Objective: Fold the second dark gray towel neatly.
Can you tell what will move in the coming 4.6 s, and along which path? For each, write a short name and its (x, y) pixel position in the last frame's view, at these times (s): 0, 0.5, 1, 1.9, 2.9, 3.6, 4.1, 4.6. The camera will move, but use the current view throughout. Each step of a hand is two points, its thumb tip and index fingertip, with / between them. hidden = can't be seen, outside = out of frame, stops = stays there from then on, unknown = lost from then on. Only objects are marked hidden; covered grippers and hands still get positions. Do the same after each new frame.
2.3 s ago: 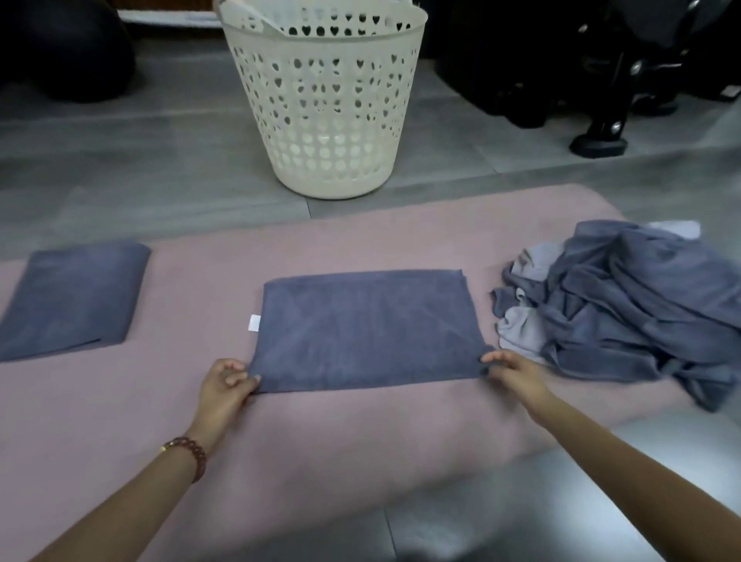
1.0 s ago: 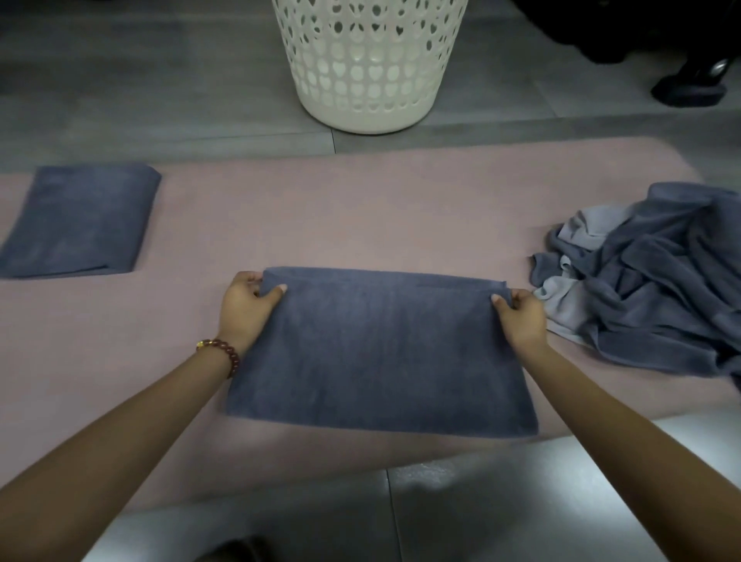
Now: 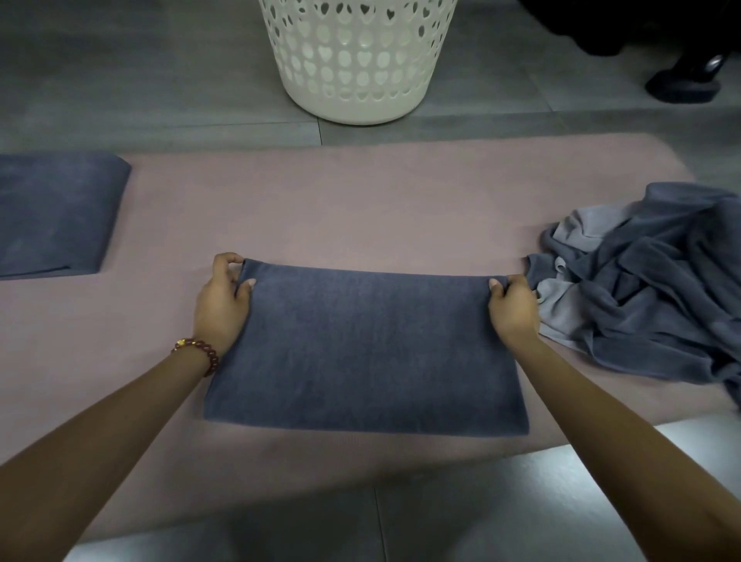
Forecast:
dark gray towel with logo: (370, 351) (371, 355) (375, 357) (360, 366) (354, 361) (364, 351) (371, 352) (371, 352)
left hand: (248, 280)/(239, 261) (273, 337)/(258, 280) (268, 377)/(285, 330) (233, 400)/(228, 390) (220, 391)/(216, 405) (213, 403)/(186, 377) (304, 325)/(296, 282) (293, 375)/(295, 335)
right hand: (499, 280)/(504, 288) (397, 348)/(402, 312) (339, 331)/(313, 305) (283, 255)/(276, 252) (252, 282)/(240, 277) (316, 330)/(311, 295) (472, 338)/(484, 299) (465, 406)/(478, 360)

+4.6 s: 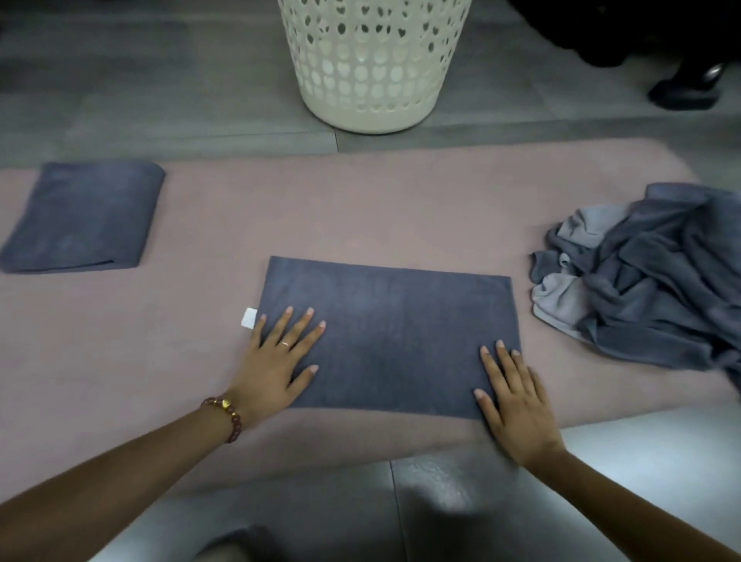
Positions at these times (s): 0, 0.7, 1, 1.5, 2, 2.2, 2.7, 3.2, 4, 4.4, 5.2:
dark gray towel with logo: (388, 338) (375, 337) (344, 320) (323, 332) (324, 332) (324, 332) (324, 332) (328, 333) (188, 218) (91, 222) (114, 217)
left hand: (317, 358)/(318, 323) (313, 357)/(311, 322) (286, 280)/(316, 300) (279, 317)/(269, 296) (266, 355)/(258, 345) (262, 348)/(284, 312) (315, 298)/(309, 261) (287, 364)/(278, 323) (106, 213)/(94, 166) (12, 220)/(12, 196) (16, 207)/(4, 194)
right hand: (478, 387)/(489, 348) (465, 338)/(488, 299) (300, 371)/(276, 318) (367, 412)/(350, 359) (355, 422)/(344, 371) (361, 362)/(354, 327) (347, 299)/(365, 266) (363, 347)/(365, 306) (210, 220)/(209, 160) (92, 219)/(111, 188) (79, 222)/(82, 193)

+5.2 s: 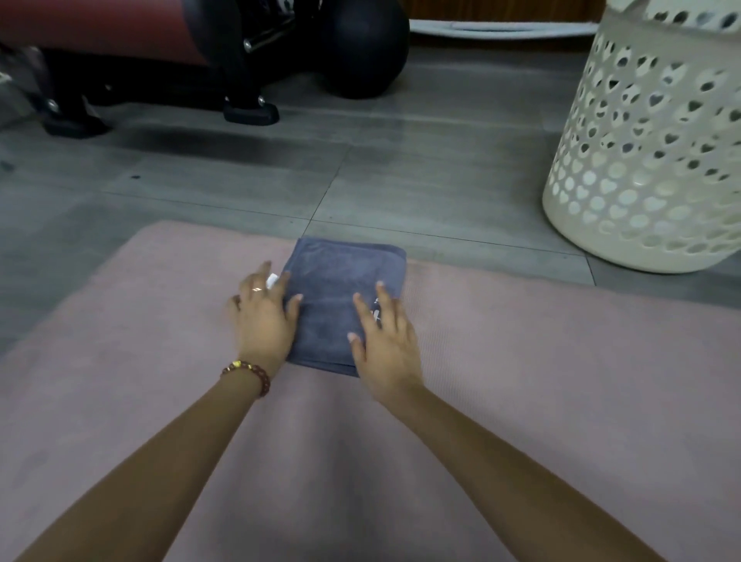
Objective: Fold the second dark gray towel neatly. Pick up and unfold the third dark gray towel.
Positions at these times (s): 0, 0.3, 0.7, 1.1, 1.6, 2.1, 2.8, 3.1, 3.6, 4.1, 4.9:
left hand: (296, 296)/(288, 279) (334, 329)/(323, 302) outside/(740, 508) outside outside outside outside (738, 286)/outside outside outside (541, 477)/(531, 411)
right hand: (352, 330)/(357, 296) (376, 404)/(363, 355) outside outside outside outside outside outside outside outside (698, 502)/(686, 431)

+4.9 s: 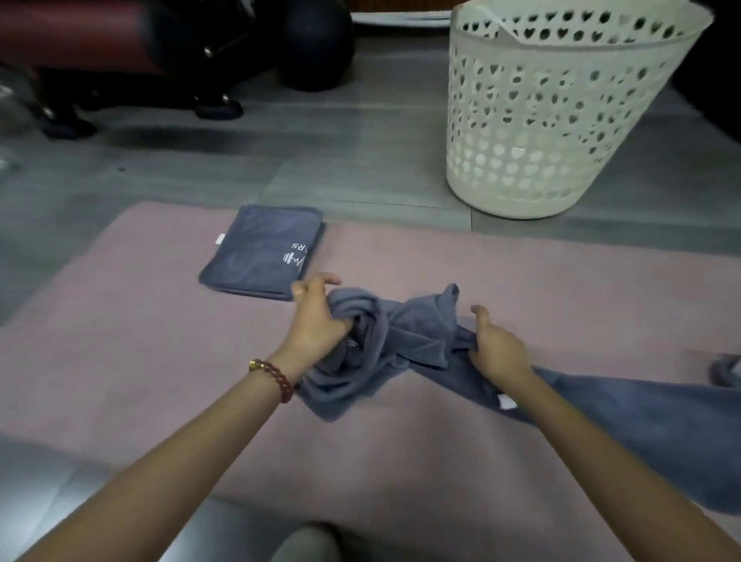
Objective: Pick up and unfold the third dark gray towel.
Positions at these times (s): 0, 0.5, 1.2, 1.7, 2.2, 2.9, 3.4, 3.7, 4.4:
dark gray towel with logo: (353, 348) (479, 384) (497, 392) (501, 381) (518, 354) (528, 364) (548, 361) (573, 365) (561, 398)
crumpled dark gray towel: (602, 411) outside outside stops
left hand: (341, 315)/(337, 279) (560, 314)/(586, 307) (555, 364)/(550, 323) (510, 307)/(503, 320) (465, 317)/(460, 322) (539, 304)/(505, 290) (542, 309)/(545, 303) (505, 252)/(516, 273) (617, 304)/(638, 293)
right hand: (473, 347)/(476, 308) outside (614, 363)/(628, 320) (625, 323)/(623, 327) (666, 302)/(705, 279) (584, 383)/(583, 333) (678, 330)/(659, 328) (702, 337)/(689, 344) (556, 340)/(579, 304)

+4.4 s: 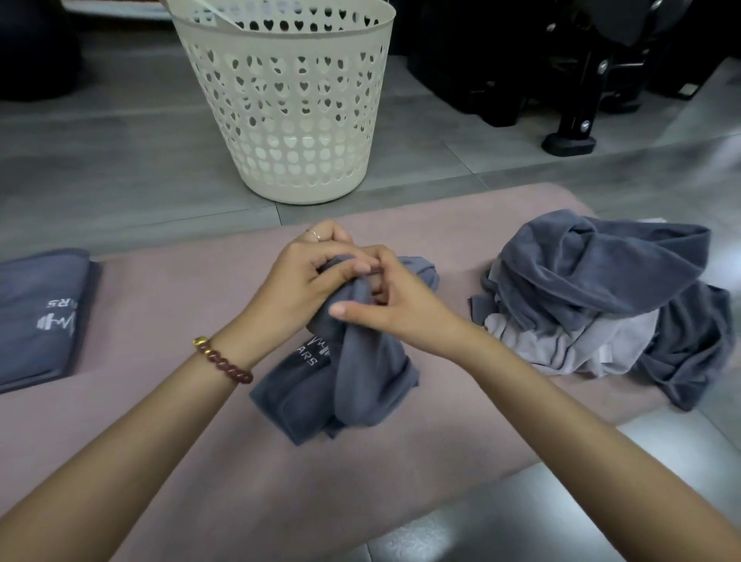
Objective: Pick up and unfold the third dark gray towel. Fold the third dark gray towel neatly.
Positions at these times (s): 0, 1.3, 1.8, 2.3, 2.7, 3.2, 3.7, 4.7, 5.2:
dark gray towel with logo: (353, 359) (382, 320) (394, 327) (374, 299) outside hidden hidden (306, 285) (319, 382)
left hand: (367, 260)/(379, 245) (312, 378)/(290, 309) (327, 401)/(313, 374) (240, 258)/(252, 264) outside unknown
right hand: (334, 309)/(344, 269) (515, 256)/(524, 252) (524, 273)/(530, 272) (534, 246)/(538, 246) outside unknown

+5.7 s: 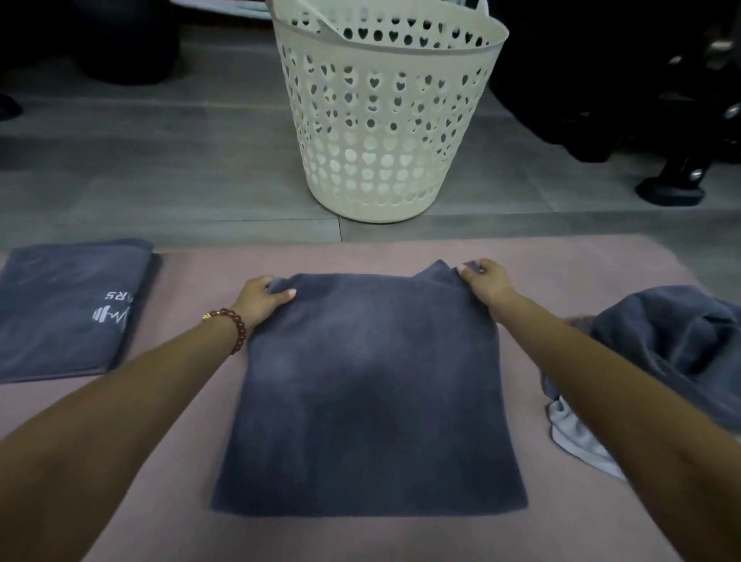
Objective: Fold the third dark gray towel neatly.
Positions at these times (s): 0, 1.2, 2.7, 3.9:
dark gray towel with logo: (373, 394) (381, 449) (385, 438) (383, 443)
left hand: (294, 293)/(288, 293) (316, 415)/(293, 384) (225, 484)/(239, 485) (218, 548)/(217, 555)
right hand: (460, 266)/(462, 274) (428, 355)/(408, 315) (526, 473)/(526, 470) (524, 549)/(534, 543)

